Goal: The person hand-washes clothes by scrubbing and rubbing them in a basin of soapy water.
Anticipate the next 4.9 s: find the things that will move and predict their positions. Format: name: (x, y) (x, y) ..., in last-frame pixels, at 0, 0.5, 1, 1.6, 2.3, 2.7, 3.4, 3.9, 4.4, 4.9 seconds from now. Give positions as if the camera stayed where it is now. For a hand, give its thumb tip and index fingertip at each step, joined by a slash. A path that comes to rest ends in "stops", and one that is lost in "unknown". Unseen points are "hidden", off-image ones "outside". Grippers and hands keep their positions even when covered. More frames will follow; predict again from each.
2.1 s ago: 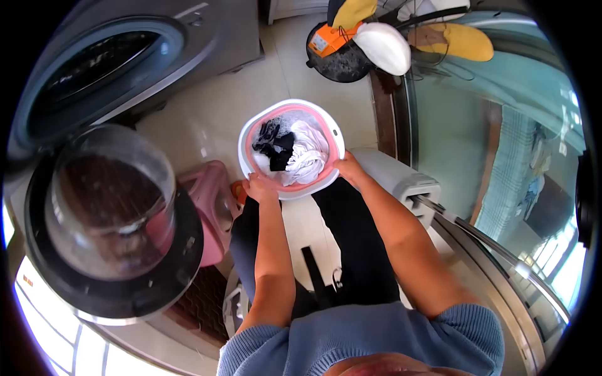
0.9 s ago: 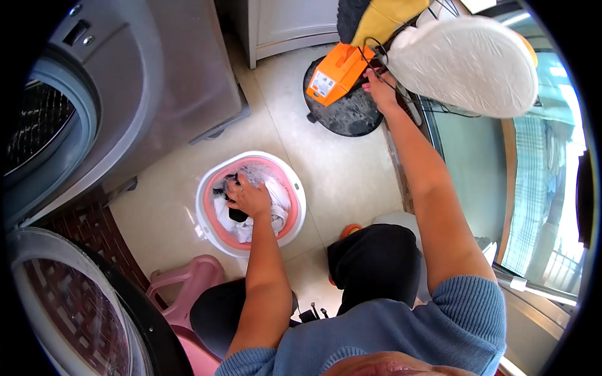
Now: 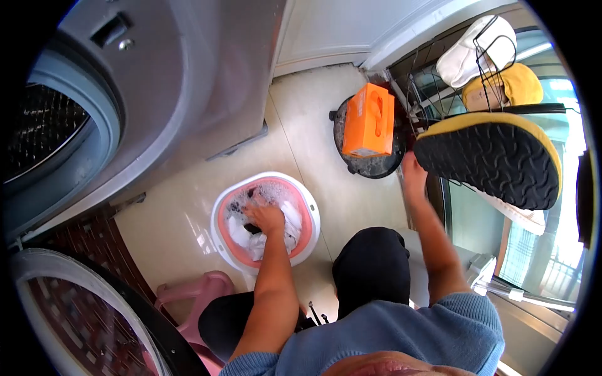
white garment: (280, 226) (282, 225) (282, 223) (284, 222) (283, 224) (283, 222) (290, 242) stops
black garment: (250, 221) (246, 211) (245, 213) (250, 212) (249, 212) (249, 211) (249, 228) (250, 244) (261, 235) (259, 255)
white cabinet door with gold handle: (334, 28) (334, 28) (368, 9) (407, 36) (404, 41) (365, 29) (329, 93) stops
left hand: (273, 203)/(256, 193) (273, 202)/(256, 189) (275, 202)/(257, 189) (277, 202)/(257, 190) (274, 203)/(256, 189) (272, 203)/(257, 188) (257, 226)/(244, 218) (243, 224)/(251, 212) (258, 226)/(248, 221) (251, 216)/(255, 212)
right hand: (400, 156)/(401, 155) outside outside (395, 52)/(396, 60) (399, 62)/(397, 63) (373, 37)/(375, 40) (273, 224)/(256, 209) (266, 255)/(263, 248) (279, 224)/(262, 210) (272, 242)/(264, 236)

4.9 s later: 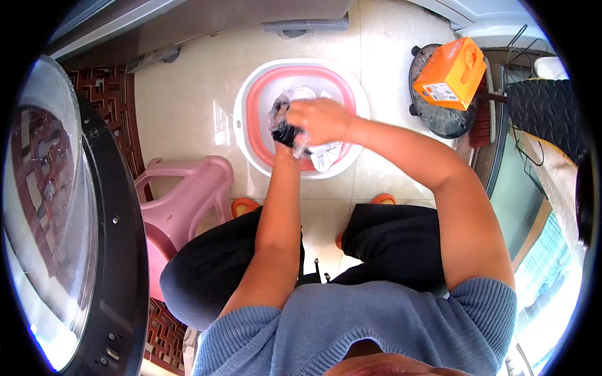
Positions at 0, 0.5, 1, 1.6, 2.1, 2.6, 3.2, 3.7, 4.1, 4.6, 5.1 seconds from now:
white garment: (323, 150) (327, 121) (313, 118) (303, 109) (311, 111) (334, 103) (343, 110) (340, 109) (345, 120) (336, 112) (343, 120)
black garment: (285, 130) (313, 159) stops
left hand: (289, 104)/(296, 101) (307, 125)/(303, 124) (273, 101)/(280, 102) (269, 102)/(280, 95) (293, 118)/(287, 108) (310, 82)/(299, 72) (332, 100)/(328, 90) (312, 82)/(308, 79) (319, 90)/(329, 86) (312, 87)/(308, 80) (331, 104)/(337, 97)
right hand: (303, 135)/(297, 123) (322, 107)/(304, 98) (314, 91)/(312, 85) (294, 137)/(283, 130) (316, 123)/(306, 103) (346, 95)/(335, 80) (349, 94)/(348, 86) (329, 99)/(322, 86) (336, 104)/(336, 93) (332, 96)/(326, 85) (345, 101)/(342, 94)

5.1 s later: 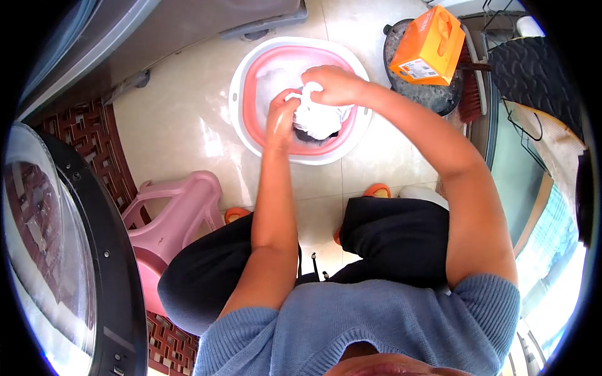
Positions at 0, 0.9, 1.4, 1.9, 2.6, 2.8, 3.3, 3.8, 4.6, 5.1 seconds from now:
white garment: (317, 115) (317, 123) (307, 127) (314, 113) (308, 109) (316, 116) (314, 113) (309, 119) (315, 119) (315, 119)
black garment: (312, 137) hidden hidden hidden hidden hidden hidden (282, 95) (269, 83) (290, 81)
left hand: (300, 101)/(305, 93) (297, 97)/(284, 82) (291, 91)/(296, 84) (292, 88)/(278, 80) (290, 94)/(283, 90) (292, 94)/(282, 91) (276, 84)/(288, 78) (278, 98)/(274, 92) (255, 75)/(253, 72) (289, 92)/(280, 81)
right hand: (313, 96)/(309, 89) (315, 95)/(298, 79) (288, 115)/(282, 104) (307, 96)/(303, 83) (313, 108)/(304, 86) (312, 100)/(303, 84) (302, 91)/(304, 85) (321, 112)/(332, 96) (305, 94)/(295, 85) (309, 89)/(291, 78)

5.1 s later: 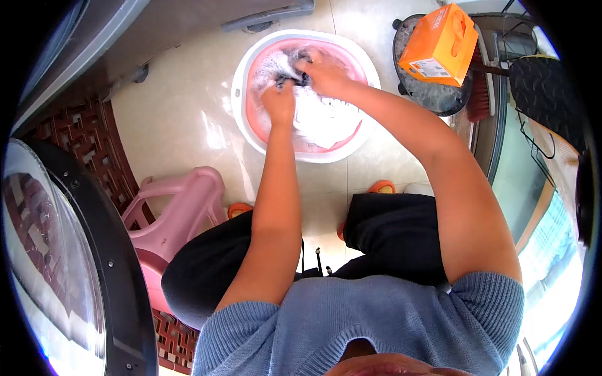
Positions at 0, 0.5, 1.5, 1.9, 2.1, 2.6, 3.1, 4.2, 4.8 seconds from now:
white garment: (325, 118) (325, 118) (325, 118) (325, 118) (325, 118) (325, 118) (325, 118) (310, 98) (325, 102)
black garment: (295, 75) (304, 87) (298, 82) (295, 91) (281, 91) (280, 78) (290, 91) hidden (300, 130)
left hand: (294, 86)/(285, 74) (283, 88)/(288, 85) (292, 83)/(287, 81) (275, 81)/(291, 69) (290, 87)/(298, 79) (294, 81)/(279, 71) (288, 88)/(292, 81) (283, 82)/(272, 89) (294, 79)/(291, 79)
right hand: (315, 83)/(297, 72) (309, 82)/(305, 72) (320, 87)/(319, 74) (293, 129)/(289, 126) (297, 99)/(300, 95) (307, 88)/(299, 75) (305, 93)/(306, 80) (332, 86)/(325, 83) (328, 79)/(334, 64)

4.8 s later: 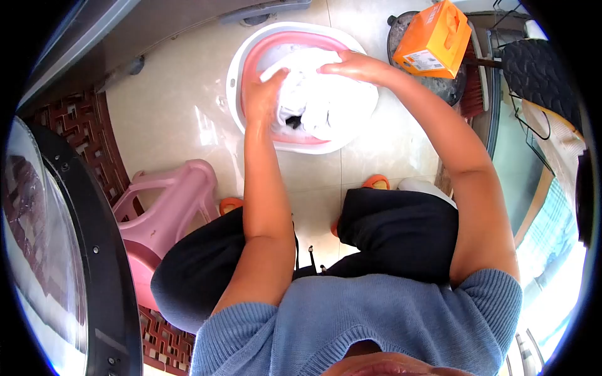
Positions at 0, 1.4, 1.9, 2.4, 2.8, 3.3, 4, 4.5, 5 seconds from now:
white garment: (320, 92) (310, 100) (311, 97) (291, 93) (310, 97) (320, 94) (310, 83) (322, 97) (319, 101)
left hand: (289, 69)/(286, 70) (278, 67)/(271, 60) (276, 73)/(278, 65) (272, 67)/(285, 60) (278, 68)/(279, 61) (315, 93)/(298, 64) (278, 69)/(278, 57) (312, 81)/(319, 86) (297, 85)/(287, 64)
right hand: (322, 70)/(328, 57) (298, 81)/(294, 72) (307, 79)/(302, 61) (295, 117)/(280, 111) (310, 81)/(305, 67) (304, 87)/(289, 72) (327, 81)/(319, 67) (316, 66)/(316, 66) (315, 82)/(300, 69)

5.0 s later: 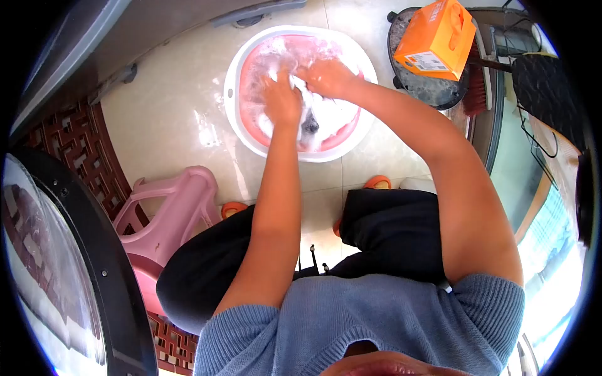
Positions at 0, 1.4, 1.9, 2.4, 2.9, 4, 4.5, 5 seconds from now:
white garment: (318, 105) (318, 108) (305, 110) (294, 98) (330, 99) (320, 109) (321, 112) (314, 115)
left hand: (294, 87)/(283, 65) (278, 80)/(283, 69) (274, 79)/(274, 73) (265, 81)/(283, 68) (310, 84)/(324, 81) (290, 80)/(272, 67) (271, 79)/(281, 70) (276, 74)/(276, 65)
right hand: (313, 83)/(298, 70) (296, 94)/(288, 77) (290, 92)/(278, 82) (295, 70)/(299, 58) (331, 71)/(315, 62) (307, 77)/(307, 67) (290, 87)/(287, 73) (298, 91)/(285, 77)

